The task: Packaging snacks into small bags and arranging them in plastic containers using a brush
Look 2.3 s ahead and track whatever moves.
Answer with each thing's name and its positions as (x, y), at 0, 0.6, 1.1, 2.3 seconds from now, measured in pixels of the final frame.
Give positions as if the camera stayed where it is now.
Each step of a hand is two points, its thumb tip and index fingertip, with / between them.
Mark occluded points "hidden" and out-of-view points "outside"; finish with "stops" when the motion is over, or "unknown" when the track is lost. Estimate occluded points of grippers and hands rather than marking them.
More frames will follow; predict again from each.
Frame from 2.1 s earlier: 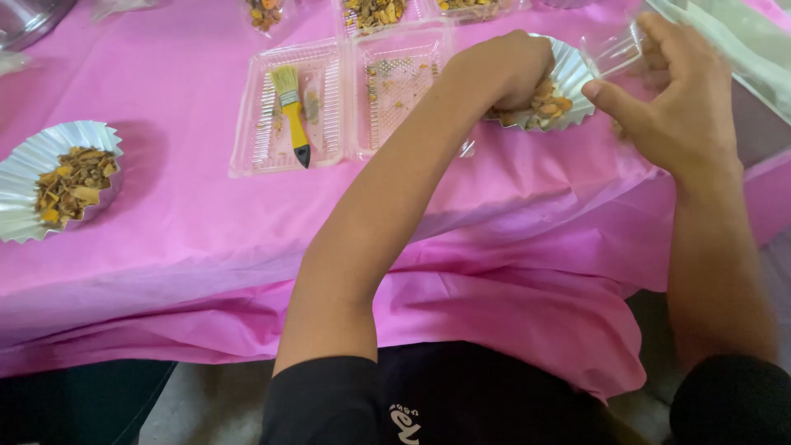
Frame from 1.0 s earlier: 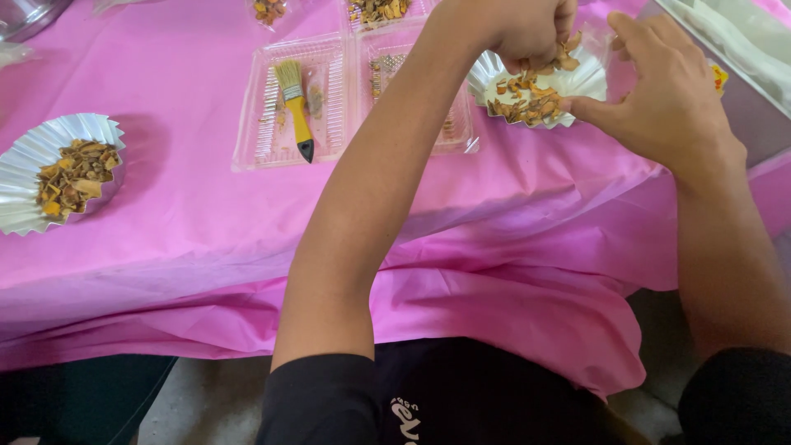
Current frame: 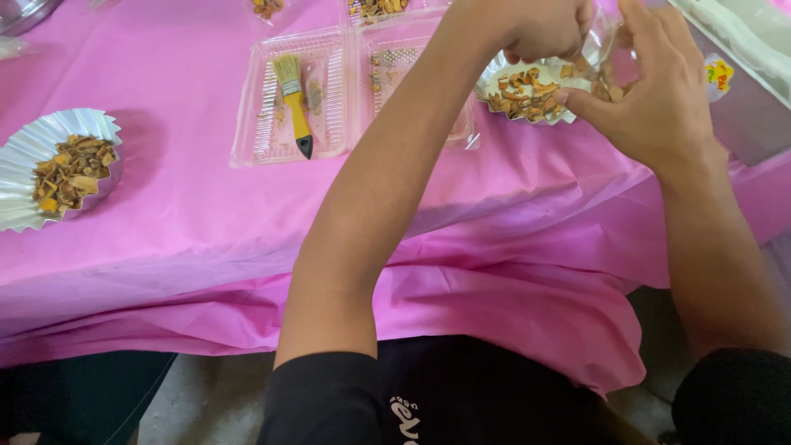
small clear plastic bag: (606, 59) (613, 60) (661, 48) (641, 69)
bunch of dried snack pieces: (599, 82) (610, 80) hidden (623, 98)
left hand: (558, 50)/(576, 47) (587, 20)/(555, 30) (579, 41)/(562, 45) (509, 103)/(513, 110)
right hand: (561, 96)/outside (563, 88)/(634, 48) (616, 46)/(670, 2) (641, 79)/(648, 40)

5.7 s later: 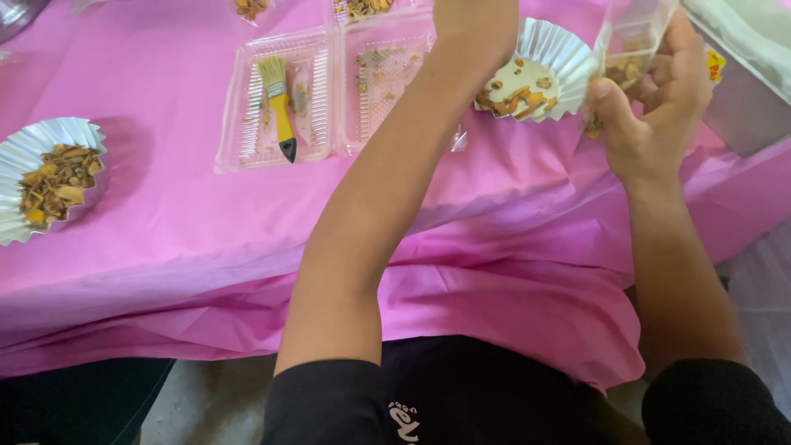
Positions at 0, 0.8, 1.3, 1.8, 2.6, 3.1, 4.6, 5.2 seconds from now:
right hand: (598, 69)/(629, 21) (618, 72)/(642, 33) (614, 69)/(628, 22) (614, 70)/(626, 20) (611, 70)/(636, 12) (593, 68)/(648, 7) (596, 72)/(637, 11) (594, 73)/(632, 13)

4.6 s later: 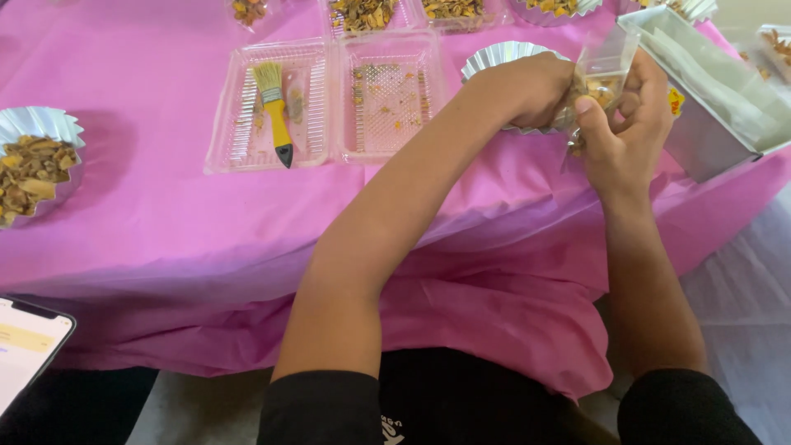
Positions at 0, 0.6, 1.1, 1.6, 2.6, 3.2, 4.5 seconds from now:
left hand: (552, 112)/(558, 113) (543, 119)/(551, 113) (567, 22)/(562, 18) (596, 42)/(587, 32) (509, 114)/(519, 128) (590, 45)/(590, 41) (586, 36)/(570, 24)

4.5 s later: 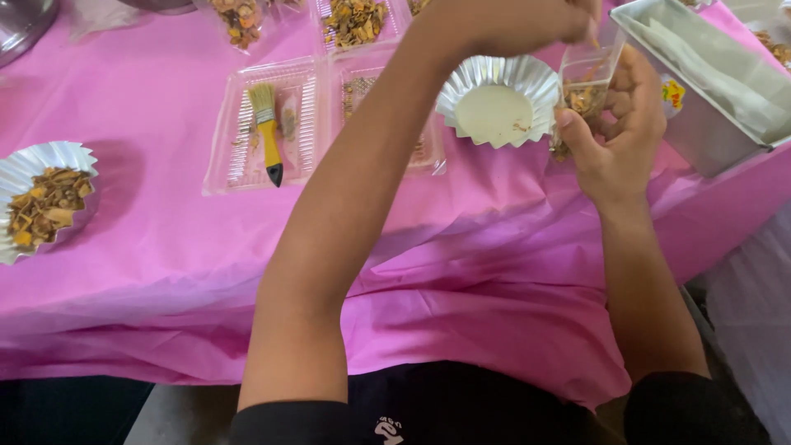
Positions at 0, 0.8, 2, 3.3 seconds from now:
small clear plastic bag: (585, 96) (522, 233) (522, 223) (512, 253)
bunch of dried snack pieces: (580, 111) (514, 246) (522, 235) (512, 265)
left hand: (573, 30)/(554, 19) (540, 201)/(495, 200) (512, 185)/(515, 190) (518, 228)/(519, 222)
right hand: (562, 103)/(615, 48) (521, 224)/(524, 194) (561, 178)/(550, 164) (548, 210)/(535, 202)

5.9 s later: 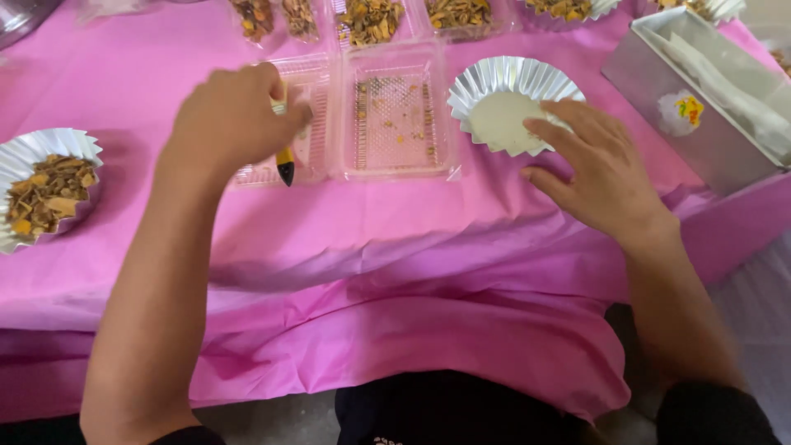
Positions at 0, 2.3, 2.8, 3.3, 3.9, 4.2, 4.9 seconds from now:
yellow-handled brush: (282, 130) (365, 34) (365, 28) (331, 49) (254, 188) (243, 213) (273, 239)
clear clamshell container of dried snacks: (415, 16) (406, 37) (399, 26) (381, 37) (320, 138) (319, 147) (339, 150)
left hand: (308, 105)/(279, 102) (334, 61)/(328, 55) (323, 54)/(328, 46) (273, 86)/(292, 69) (221, 218)/(221, 210) (233, 237)/(212, 240) (265, 251)/(258, 239)

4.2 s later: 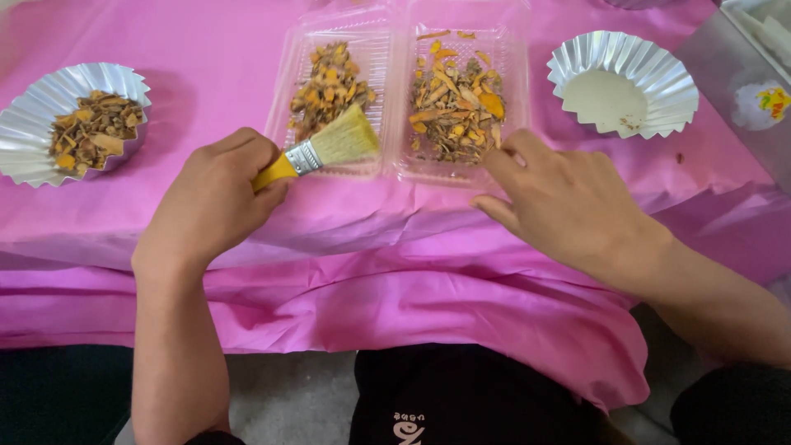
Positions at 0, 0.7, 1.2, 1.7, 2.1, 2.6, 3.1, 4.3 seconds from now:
yellow-handled brush: (292, 163) (321, 193) (338, 194) (325, 188) (292, 172) (323, 7) (436, 32) (472, 90)
clear clamshell container of dried snacks: (393, 94) (412, 100) (419, 102) (423, 100) (438, 98) stops
left hand: (281, 186)/(261, 187) (314, 203)/(309, 190) (327, 199)/(315, 197) (316, 198)/(301, 192) (309, 172)/(291, 175) (303, 43)/(294, 62) (395, 92)/(410, 54) (429, 154)/(426, 128)
right hand: (473, 206)/(497, 162) (509, 188)/(495, 137) (423, 126)/(417, 96) (427, 122)/(416, 94) (471, 54)/(456, 21) (555, 58)/(532, 40) (536, 109)/(543, 116) (534, 55)/(533, 46)

